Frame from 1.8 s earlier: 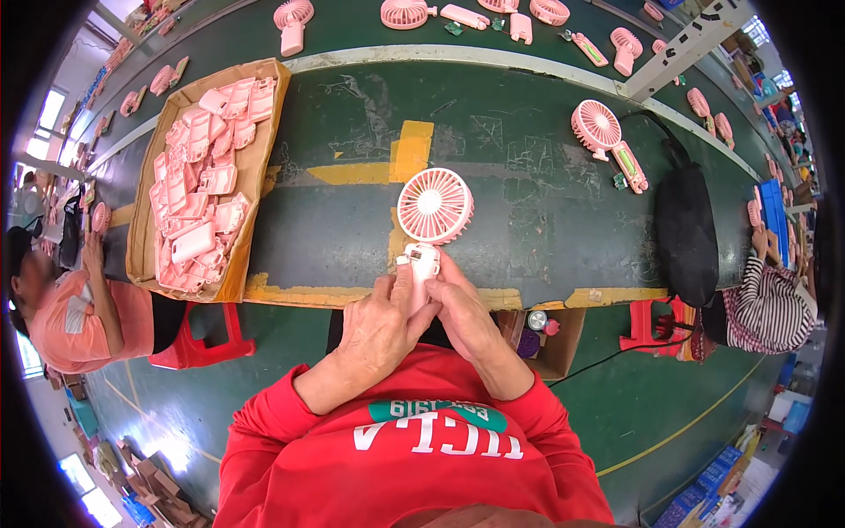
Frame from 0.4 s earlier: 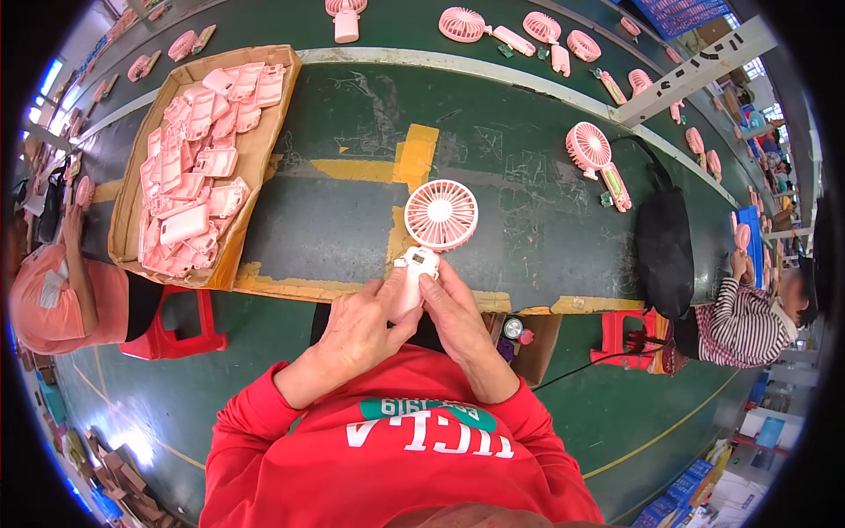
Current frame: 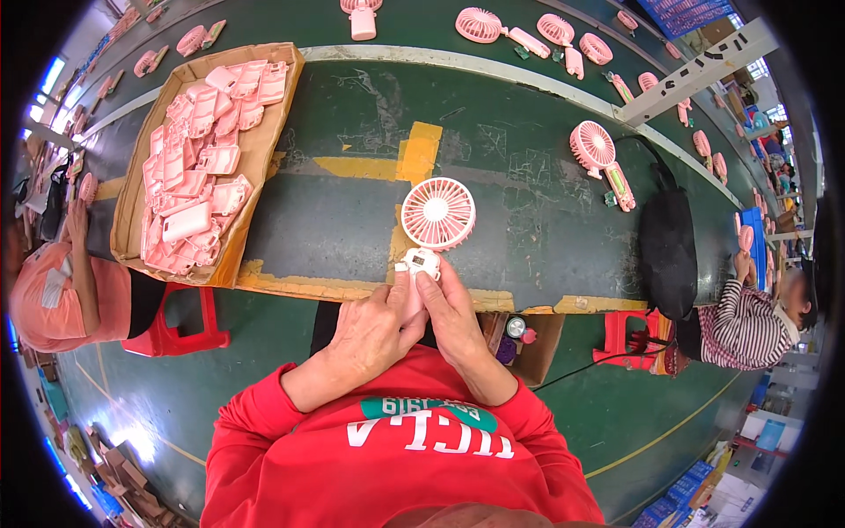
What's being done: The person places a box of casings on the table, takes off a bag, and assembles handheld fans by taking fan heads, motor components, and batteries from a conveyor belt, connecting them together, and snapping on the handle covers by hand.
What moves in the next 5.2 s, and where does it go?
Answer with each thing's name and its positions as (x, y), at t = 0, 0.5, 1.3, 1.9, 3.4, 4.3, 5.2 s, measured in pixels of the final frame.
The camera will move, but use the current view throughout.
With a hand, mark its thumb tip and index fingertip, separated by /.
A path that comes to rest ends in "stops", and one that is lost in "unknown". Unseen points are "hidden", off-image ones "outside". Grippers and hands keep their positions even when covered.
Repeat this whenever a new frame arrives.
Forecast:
pink handheld fan with closed handle: (432, 238) (438, 240) (451, 254) (456, 221) outside stops
pink fan with open handle and green battery: (485, 26) (485, 26) (485, 26) (485, 26) (543, 62) (368, 228) (385, 274)
left hand: (417, 316)/(399, 270) (417, 299)/(422, 304) (431, 317)/(426, 311) (435, 292)/(440, 296) (430, 48)/(413, 32) (363, 214)/(351, 191) (379, 240)/(378, 208)
right hand: (423, 275)/(418, 250) (440, 277)/(423, 251) (440, 287)/(433, 259) (440, 261)/(430, 239) (560, 71)/(562, 81) (434, 237)/(428, 198) (407, 299)/(402, 295)

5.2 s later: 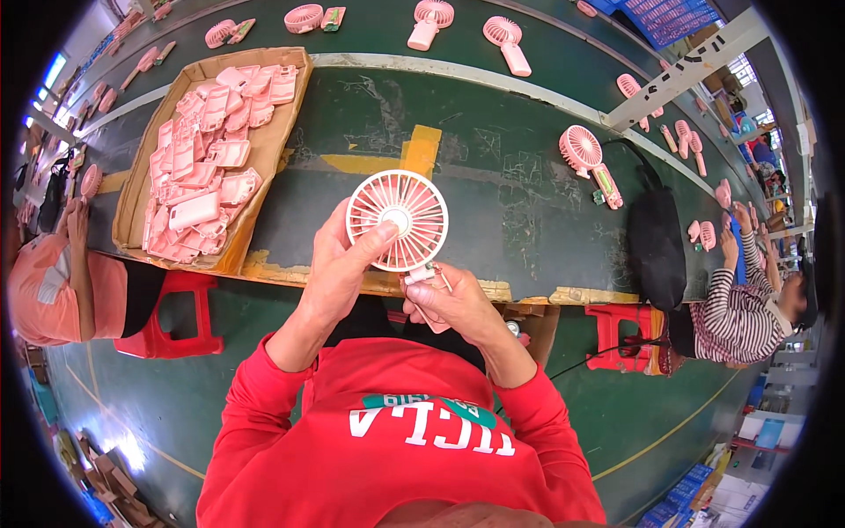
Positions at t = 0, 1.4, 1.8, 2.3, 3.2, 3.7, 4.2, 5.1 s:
pink fan with open handle and green battery: (403, 240) (410, 237) (411, 231) (406, 214) (433, 203) stops
left hand: (389, 224)/(386, 198) (402, 223)/(400, 210) (409, 222)/(402, 207) (440, 266)/(463, 248) (456, 232)/(456, 228) (459, 235)/(454, 235) stops
right hand: (411, 287)/(406, 285) (423, 275)/(412, 283) (424, 266)/(412, 279) (431, 273)/(425, 274) (463, 252)/(466, 252) stops

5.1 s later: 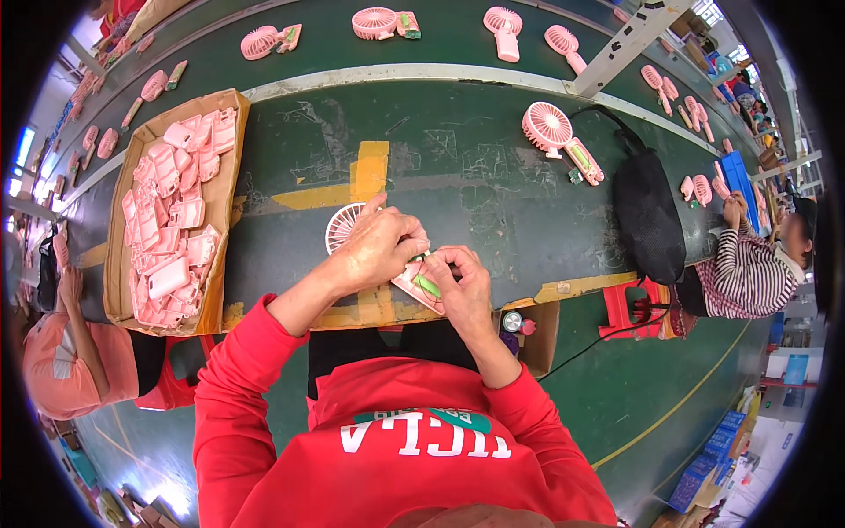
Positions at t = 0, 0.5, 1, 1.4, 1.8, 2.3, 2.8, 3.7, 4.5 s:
left hand: (419, 247)/(416, 250) (412, 246)/(415, 224) (370, 257)/(340, 209) (398, 266)/(387, 232) (384, 276)/(387, 275) (403, 292)/(387, 275) (370, 273)/(378, 271) (370, 291)/(368, 268) (367, 289)/(366, 288)
right hand: (431, 262)/(432, 265) (437, 267)/(441, 251) (410, 288)/(432, 263) (392, 287)/(396, 274) (396, 291)/(390, 274) (393, 291)/(386, 273) (400, 261)/(383, 266) stops

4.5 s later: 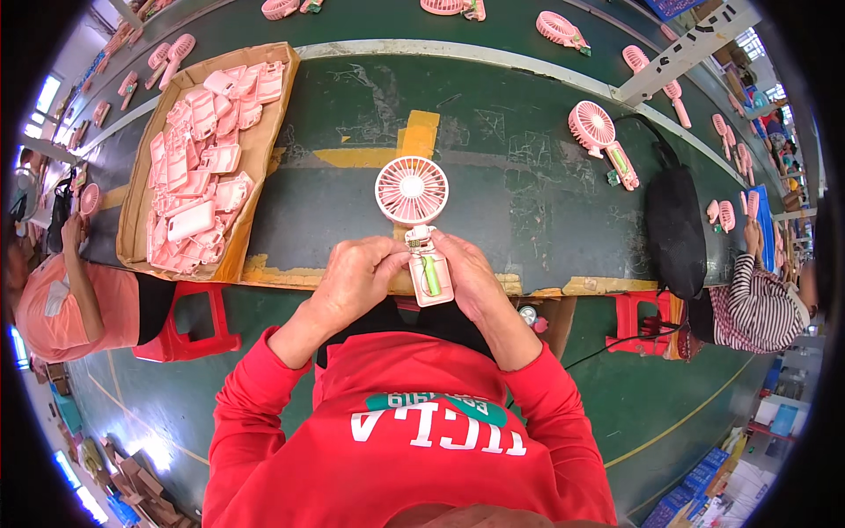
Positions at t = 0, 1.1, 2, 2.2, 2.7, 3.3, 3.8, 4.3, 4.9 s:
left hand: (402, 255)/(400, 254) (403, 246)/(397, 247) (404, 250)/(400, 246) (404, 247)/(406, 240) (404, 264)/(420, 244) (418, 255)/(428, 233) (416, 252)/(419, 242) (402, 269)/(415, 250) (395, 273)/(416, 255)
right hand: (437, 230)/(417, 236) (437, 234)/(415, 237) (436, 237)/(415, 239) (436, 237)/(415, 239) (423, 259)/(411, 244) (427, 254)/(413, 240) (436, 237)/(417, 243) (438, 236)/(417, 239) (429, 245)/(415, 242)

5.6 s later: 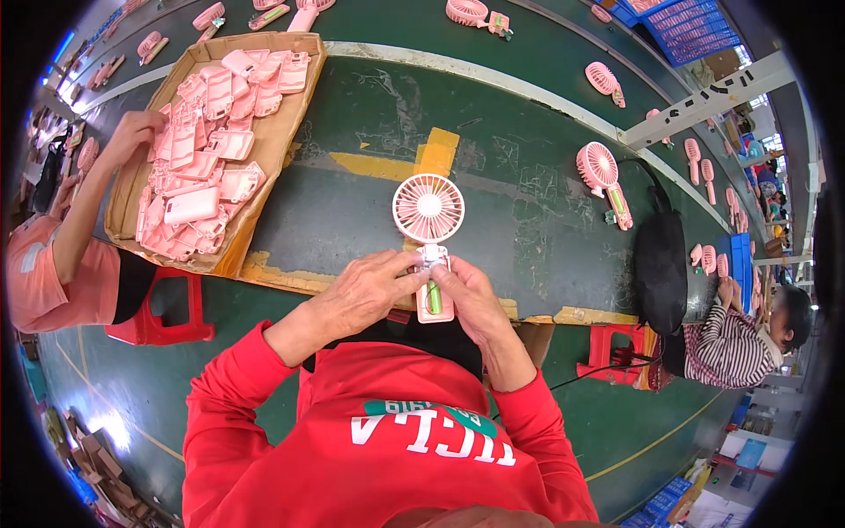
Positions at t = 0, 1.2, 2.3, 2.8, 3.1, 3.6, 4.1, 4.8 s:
pink fan with open handle and green battery: (430, 234) (466, 61) (494, 26) stops
pink fan with open handle and green battery: (471, 13) (471, 13) (529, 28) (465, 137) (463, 189) (458, 241) (402, 262) (480, 337)
left hand: (394, 290)/(425, 275) (394, 225)/(404, 216) (396, 228)/(402, 221) (433, 158)/(409, 113) (435, 187)/(427, 140) (435, 243)/(430, 183) (381, 200)/(378, 169) (443, 232)/(434, 186)
right hand: (439, 263)/(425, 259) (465, 89)/(454, 87) (549, 67)/(554, 72) (438, 223)/(440, 213) (484, 225)/(470, 193) (503, 261)/(514, 243) (491, 265)/(483, 264) (443, 309)/(431, 299)

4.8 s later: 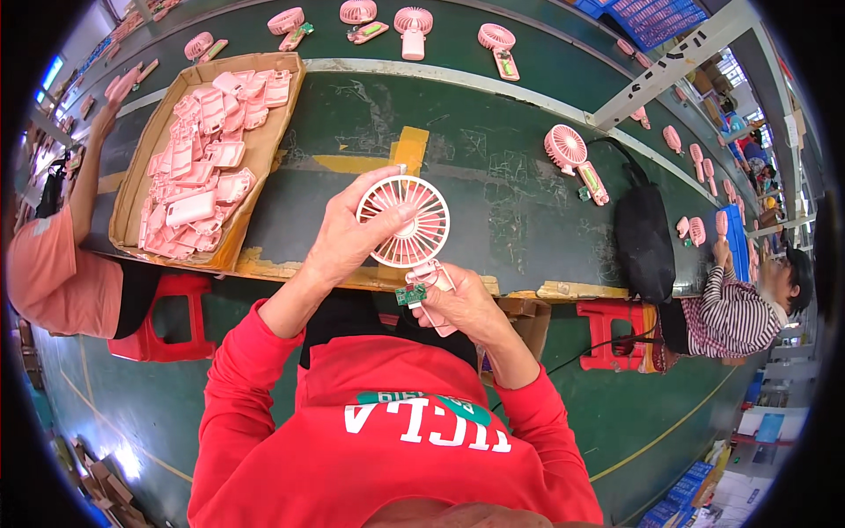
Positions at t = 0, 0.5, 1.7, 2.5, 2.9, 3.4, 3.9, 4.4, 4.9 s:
pink fan with open handle and green battery: (409, 239) (413, 225) (419, 218) (416, 216) (415, 213) (412, 215) (414, 220) (426, 215) (420, 218)
pink plastic handle cover: (226, 153) (226, 153) (226, 153) (226, 153) (226, 153) (226, 153) (226, 153) (226, 153) (254, 153)
left hand: (409, 208)/(400, 173) (394, 214)/(383, 177) (403, 251)/(398, 250) (401, 256)/(409, 245) (402, 269)/(417, 252) (411, 269)/(424, 247) (405, 269)/(411, 261) (421, 274)/(421, 266) (231, 159)/(243, 139)
right hand: (420, 285)/(410, 279) (428, 256)/(411, 263) (433, 246)/(412, 249) (431, 250)/(412, 253) (417, 266)/(408, 251) (426, 251)/(411, 250) (427, 244)/(414, 251) (437, 243)/(428, 240) (434, 239)/(416, 240)

